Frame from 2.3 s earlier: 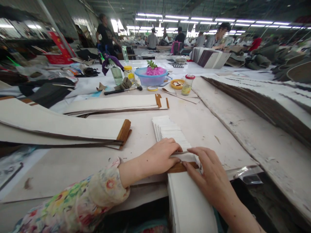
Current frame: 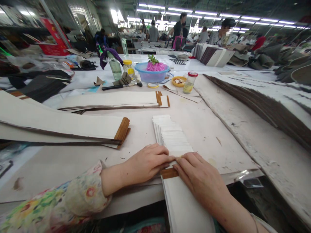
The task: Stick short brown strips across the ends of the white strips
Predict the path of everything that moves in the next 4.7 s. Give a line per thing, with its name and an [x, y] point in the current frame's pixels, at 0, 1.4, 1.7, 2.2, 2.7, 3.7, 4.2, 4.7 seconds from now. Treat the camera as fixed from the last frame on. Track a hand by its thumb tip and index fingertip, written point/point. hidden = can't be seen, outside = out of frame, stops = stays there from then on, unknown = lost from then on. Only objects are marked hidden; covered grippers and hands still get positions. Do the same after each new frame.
left hand: [168, 165]/[174, 162] [177, 170]/[181, 164] [172, 153]/[175, 153] [172, 150]/[172, 152] [180, 154]/[186, 149] [189, 163]/[189, 160] [187, 165]/[187, 163] [177, 158]/[179, 157]
right hand: [178, 166]/[177, 169] [196, 166]/[189, 158] [188, 166]/[185, 160] [188, 168]/[190, 154] [189, 169]/[189, 155] [190, 170]/[190, 162] [189, 169]/[191, 159] [187, 168]/[187, 149]

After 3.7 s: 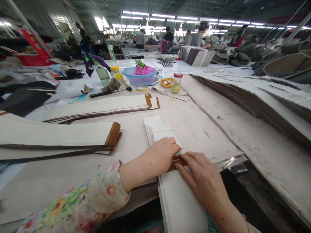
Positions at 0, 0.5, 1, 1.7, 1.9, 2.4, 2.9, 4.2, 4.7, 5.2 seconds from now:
bundle of white strips with brown ends: [180, 199] [179, 197] [179, 200] [178, 200] [179, 202] [177, 203] [177, 201] [175, 198] [174, 200] [174, 221]
left hand: [180, 159]/[180, 156] [178, 161]/[178, 159] [168, 156]/[170, 154] [169, 158]/[169, 161] [162, 160]/[165, 157] [160, 161]/[162, 160] [150, 165]/[161, 160] unknown
right hand: [179, 165]/[180, 157] [179, 164]/[181, 155] [178, 163]/[176, 145] [174, 160]/[174, 161] [172, 161]/[175, 160] [163, 161]/[165, 160] [164, 162]/[166, 164] [165, 163]/[163, 165] [166, 163]/[163, 165] [168, 164]/[165, 167]

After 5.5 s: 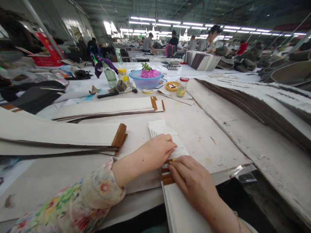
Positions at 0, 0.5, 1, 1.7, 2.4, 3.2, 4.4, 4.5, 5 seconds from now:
left hand: [172, 150]/[175, 152] [173, 152]/[174, 155] [175, 156]/[172, 153] [171, 158]/[175, 153] [176, 154]/[183, 153] [180, 162]/[184, 163] [168, 160]/[171, 159] [168, 160]/[171, 161] [164, 163]/[167, 159]
right hand: [174, 167]/[170, 171] [174, 167]/[170, 170] [173, 168]/[170, 172] [175, 168]/[171, 168] [175, 169]/[173, 170] [185, 167]/[180, 168] [180, 161]/[175, 156] [178, 161]/[174, 160] [176, 161]/[177, 166]

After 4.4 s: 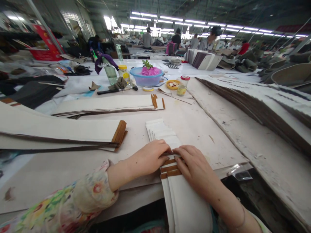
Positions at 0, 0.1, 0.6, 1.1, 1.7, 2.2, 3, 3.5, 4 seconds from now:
bundle of white strips with brown ends: [185, 203] [184, 202] [184, 204] [181, 200] [187, 208] [190, 205] [187, 207] hidden [17, 141]
left hand: [167, 157]/[171, 156] [168, 157]/[170, 158] [163, 160]/[167, 156] [161, 161]/[165, 160] [176, 196]/[171, 153] [172, 192]/[159, 152] [173, 225]/[174, 202] unknown
right hand: [179, 159]/[174, 153] [177, 159]/[173, 157] [175, 158]/[175, 163] [169, 161]/[168, 164] [177, 155]/[172, 159] [180, 152]/[184, 161] [186, 143]/[174, 160] [169, 164]/[171, 169] [171, 166]/[168, 170]

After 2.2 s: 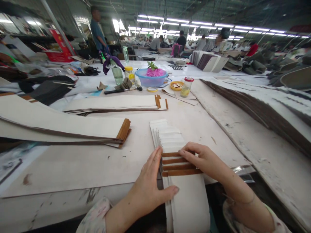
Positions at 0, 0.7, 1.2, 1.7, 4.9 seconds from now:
bundle of white strips with brown ends: [187, 199] [185, 199] hidden [22, 135] [55, 131]
fanned stack of plain white strips: [166, 136] [166, 136] [166, 136] [166, 136] [174, 158]
left hand: [170, 188]/[160, 149] [170, 218]/[172, 196] unknown
right hand: [180, 150]/[184, 159] [186, 142]/[174, 158] [169, 161]/[171, 167] [170, 164]/[168, 167] unknown

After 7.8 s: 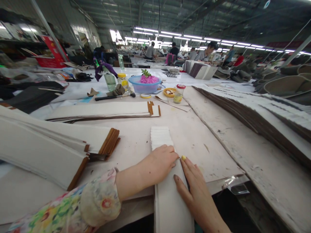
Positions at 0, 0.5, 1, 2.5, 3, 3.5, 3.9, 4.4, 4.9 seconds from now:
left hand: [175, 165]/[177, 163] [173, 170]/[176, 166] [169, 167]/[169, 162] [161, 171]/[157, 168] [151, 170]/[155, 165] [172, 164]/[171, 154] [170, 166]/[168, 154] [170, 166]/[168, 153] [170, 171]/[163, 158]
right hand: [176, 178]/[179, 160] [178, 177]/[184, 155] [177, 171]/[175, 150] [163, 168]/[159, 166] [171, 170]/[167, 162] [175, 169]/[170, 160] [175, 167]/[177, 153] [176, 167]/[176, 160] [176, 172]/[173, 166]

